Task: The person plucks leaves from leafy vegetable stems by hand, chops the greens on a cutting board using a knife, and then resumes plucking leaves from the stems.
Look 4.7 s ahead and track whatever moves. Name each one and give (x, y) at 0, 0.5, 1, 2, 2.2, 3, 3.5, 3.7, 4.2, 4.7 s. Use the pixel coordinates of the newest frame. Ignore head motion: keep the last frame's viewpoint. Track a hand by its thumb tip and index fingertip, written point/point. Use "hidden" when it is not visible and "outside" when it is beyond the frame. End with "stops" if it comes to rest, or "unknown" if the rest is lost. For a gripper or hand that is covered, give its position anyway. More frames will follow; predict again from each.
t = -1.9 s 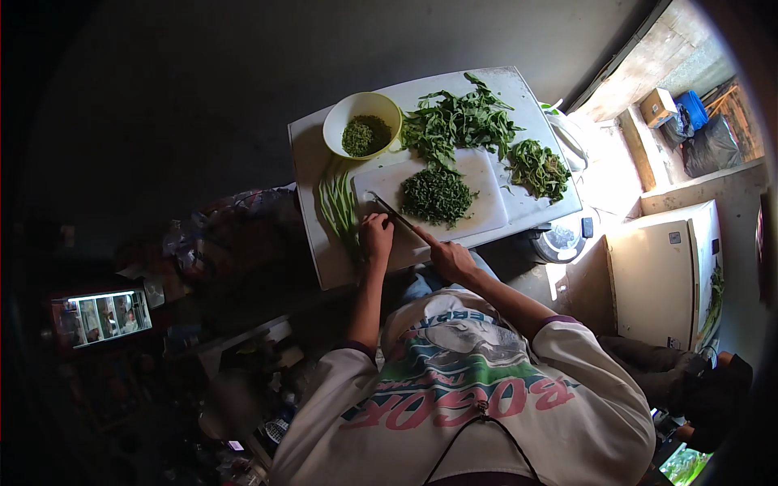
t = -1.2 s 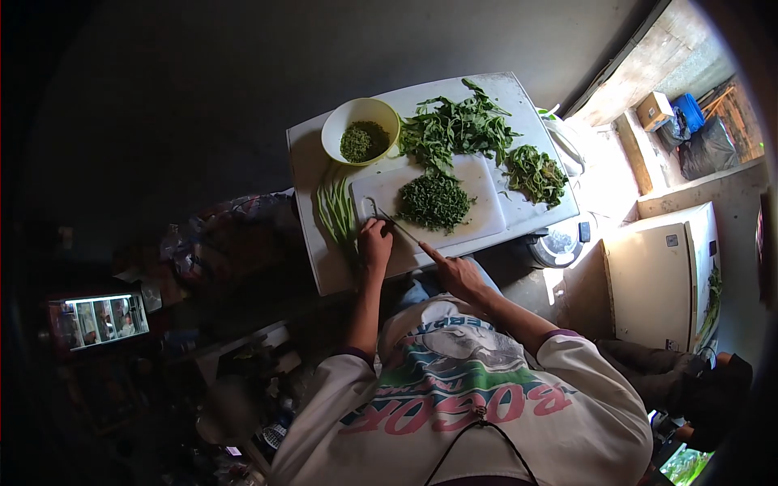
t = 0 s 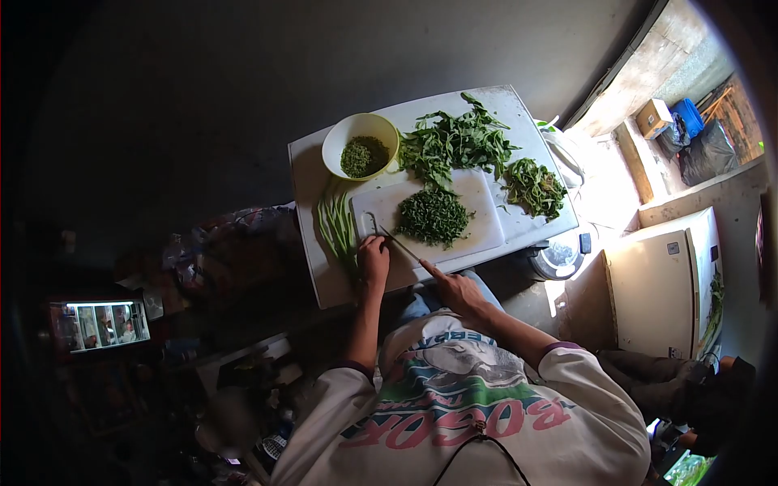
kitchen knife with pale handle: (417, 259) (412, 250) (415, 256) (412, 254) (410, 250) (408, 251) (411, 255) (407, 249) (413, 252) (405, 243)
right hand: (444, 292)/(426, 258) (437, 281)/(421, 247) (441, 290)/(425, 254) (435, 289)/(423, 252) (433, 286)/(418, 247) (433, 281)/(415, 246) (439, 289)/(421, 254) (431, 282)/(415, 248) (441, 280)/(420, 248) (430, 271)/(412, 240)

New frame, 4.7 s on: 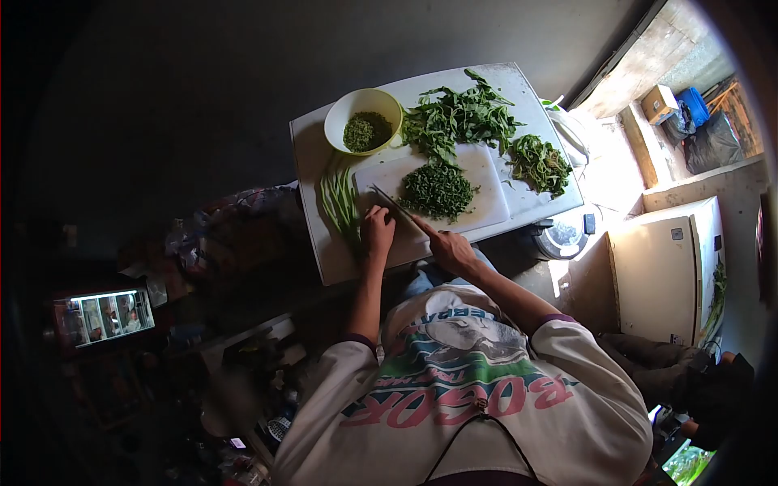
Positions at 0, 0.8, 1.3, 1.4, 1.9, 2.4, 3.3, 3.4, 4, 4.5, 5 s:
kitchen knife with pale handle: (410, 216) (416, 221) (409, 214) (411, 217) (408, 215) (412, 224) (416, 223) (413, 221) (417, 229) (413, 228) (434, 212)
left hand: (390, 219)/(387, 211) (390, 219)/(387, 208) (390, 220)/(387, 209) (391, 221)/(387, 209) (390, 217)/(386, 209) (392, 220)/(389, 212) (395, 220)/(391, 215) (395, 220)/(391, 216) (392, 221)/(388, 213) (395, 219)/(386, 211) (409, 196)/(408, 201)
right hand: (435, 245)/(417, 214) (442, 252)/(423, 217) (435, 251)/(417, 211) (436, 255)/(420, 215) (434, 246)/(413, 212) (437, 254)/(420, 222) (440, 257)/(425, 221) (439, 254)/(421, 220) (441, 260)/(428, 226) (436, 257)/(422, 226) (452, 237)/(445, 205)

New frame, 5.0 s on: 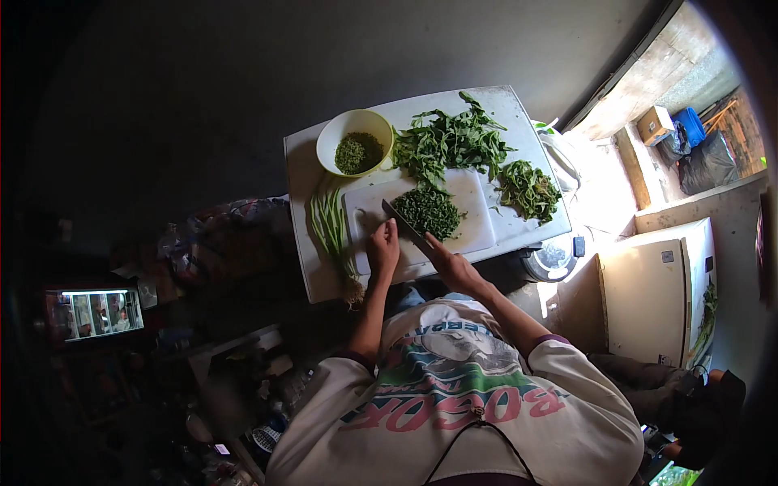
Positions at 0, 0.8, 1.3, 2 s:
kitchen knife with pale handle: (419, 237) (454, 207) (464, 211) (464, 211)
left hand: (396, 222)/(394, 225) (421, 204)/(417, 206) (437, 172)/(434, 171) (443, 146)/(442, 137)
right hand: (436, 263)/(431, 232) (472, 221)/(474, 209) (463, 175)/(461, 171) (459, 146)/(462, 145)

